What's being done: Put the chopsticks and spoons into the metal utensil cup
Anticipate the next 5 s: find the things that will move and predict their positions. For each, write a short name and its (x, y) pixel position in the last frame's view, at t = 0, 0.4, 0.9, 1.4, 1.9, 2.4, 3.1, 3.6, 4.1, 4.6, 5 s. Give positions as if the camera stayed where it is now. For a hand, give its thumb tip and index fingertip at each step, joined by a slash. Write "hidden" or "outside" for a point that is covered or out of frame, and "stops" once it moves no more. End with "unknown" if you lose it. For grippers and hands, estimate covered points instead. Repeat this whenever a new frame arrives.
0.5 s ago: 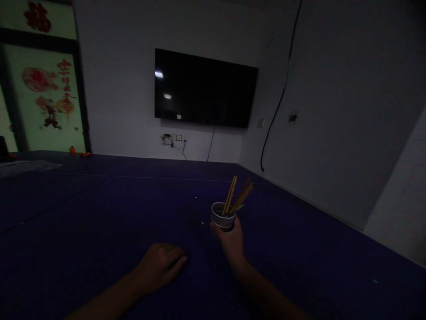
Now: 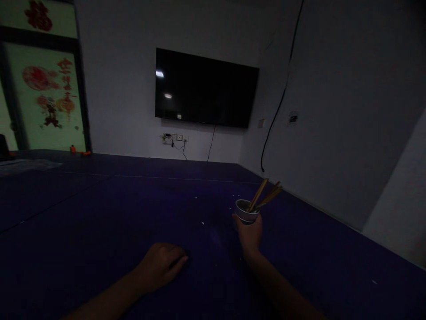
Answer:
metal utensil cup: (230, 220) (236, 219) (246, 218) (246, 218) (246, 218) (246, 218) (246, 218) (246, 218) (232, 219) (220, 220) (189, 246)
bunch of wooden chopsticks: (243, 198) (250, 199) (261, 199) (261, 199) (261, 199) (261, 199) (261, 199) (261, 199) (246, 199) (232, 198) (199, 214)
bunch of white and metal spoons: hidden hidden hidden hidden hidden hidden hidden hidden hidden (228, 218) (198, 238)
left hand: (186, 260)/(185, 262) (186, 259)/(184, 262) (187, 259)/(184, 263) (186, 261)/(184, 264) (186, 260)/(185, 264) (187, 261)/(185, 264) (185, 260)/(184, 264) (187, 261)/(185, 264) (187, 260)/(185, 264) (188, 258)/(187, 231) (194, 266)/(189, 224)

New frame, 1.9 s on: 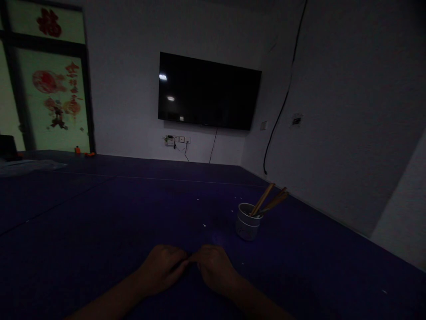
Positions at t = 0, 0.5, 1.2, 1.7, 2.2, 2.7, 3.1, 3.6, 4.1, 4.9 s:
metal utensil cup: (248, 222) (248, 222) (248, 222) (248, 222) (234, 222) (222, 223) (191, 249) (140, 210) (128, 209) (125, 208)
bunch of wooden chopsticks: (264, 203) (264, 203) (264, 203) (264, 203) (249, 202) (235, 201) (201, 217) (143, 186) (128, 186) (126, 186)
bunch of white and metal spoons: hidden hidden hidden hidden hidden (230, 221) (199, 241) (149, 198) (138, 195) (135, 195)
left hand: (188, 263)/(187, 267) (188, 264)/(187, 267) (187, 263)/(185, 267) (188, 264)/(187, 267) (188, 263)/(187, 267) (190, 261)/(188, 234) (196, 270)/(191, 226) (152, 214)/(135, 200) (141, 210)/(124, 201) (137, 209)/(121, 198)
right hand: (200, 263)/(187, 265) (200, 263)/(186, 265) (205, 253)/(192, 251) (238, 212)/(277, 205) unknown

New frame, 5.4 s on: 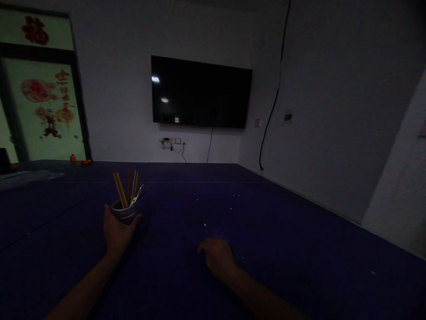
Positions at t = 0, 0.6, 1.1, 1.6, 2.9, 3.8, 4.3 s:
left hand: (140, 213)/(108, 203) (163, 230)/(159, 225) (176, 251)/(177, 255) (174, 246)/(175, 250) (141, 192)/(132, 200) (143, 196)/(139, 197) (137, 195)/(133, 195)
right hand: (207, 251)/(196, 254) (202, 233)/(205, 237) (190, 232)/(197, 242) (189, 235)/(195, 242) (186, 239)/(194, 246) (186, 243)/(194, 248) (187, 244)/(194, 248)

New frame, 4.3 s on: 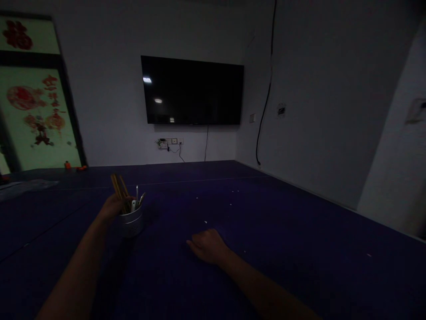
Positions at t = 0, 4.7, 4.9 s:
bunch of wooden chopsticks: (122, 195) (53, 271) (53, 271)
bunch of white and metal spoons: (136, 204) hidden (142, 196)

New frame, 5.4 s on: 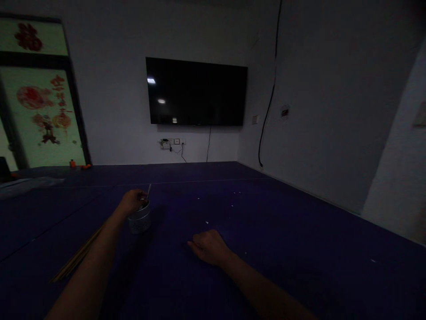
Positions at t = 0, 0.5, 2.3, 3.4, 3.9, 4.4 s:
bunch of white and metal spoons: (146, 197) (145, 199) (111, 239) hidden (112, 240) (112, 240)
left hand: (146, 202)/(148, 199) (146, 204)/(146, 201) (125, 215)/(123, 216) unknown

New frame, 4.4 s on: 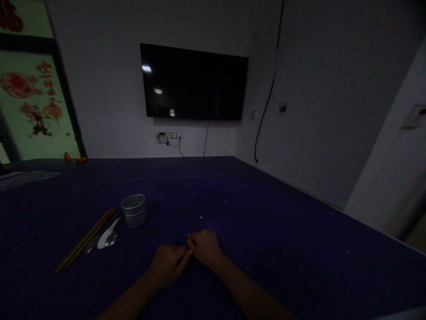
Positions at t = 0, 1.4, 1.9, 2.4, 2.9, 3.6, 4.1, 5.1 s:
left hand: (190, 254)/(184, 267) (191, 248)/(187, 259) (173, 236)/(170, 247) (176, 245)/(174, 256) (168, 230)/(169, 229) (157, 221)/(155, 222) (183, 253)/(180, 262) (180, 247)/(172, 260)
right hand: (188, 238)/(191, 244) (197, 231)/(201, 245) (186, 237)/(188, 250) (183, 240)/(186, 252) (187, 238)/(191, 250) (189, 235)/(193, 245) (197, 234)/(199, 240) (192, 245)/(200, 252)

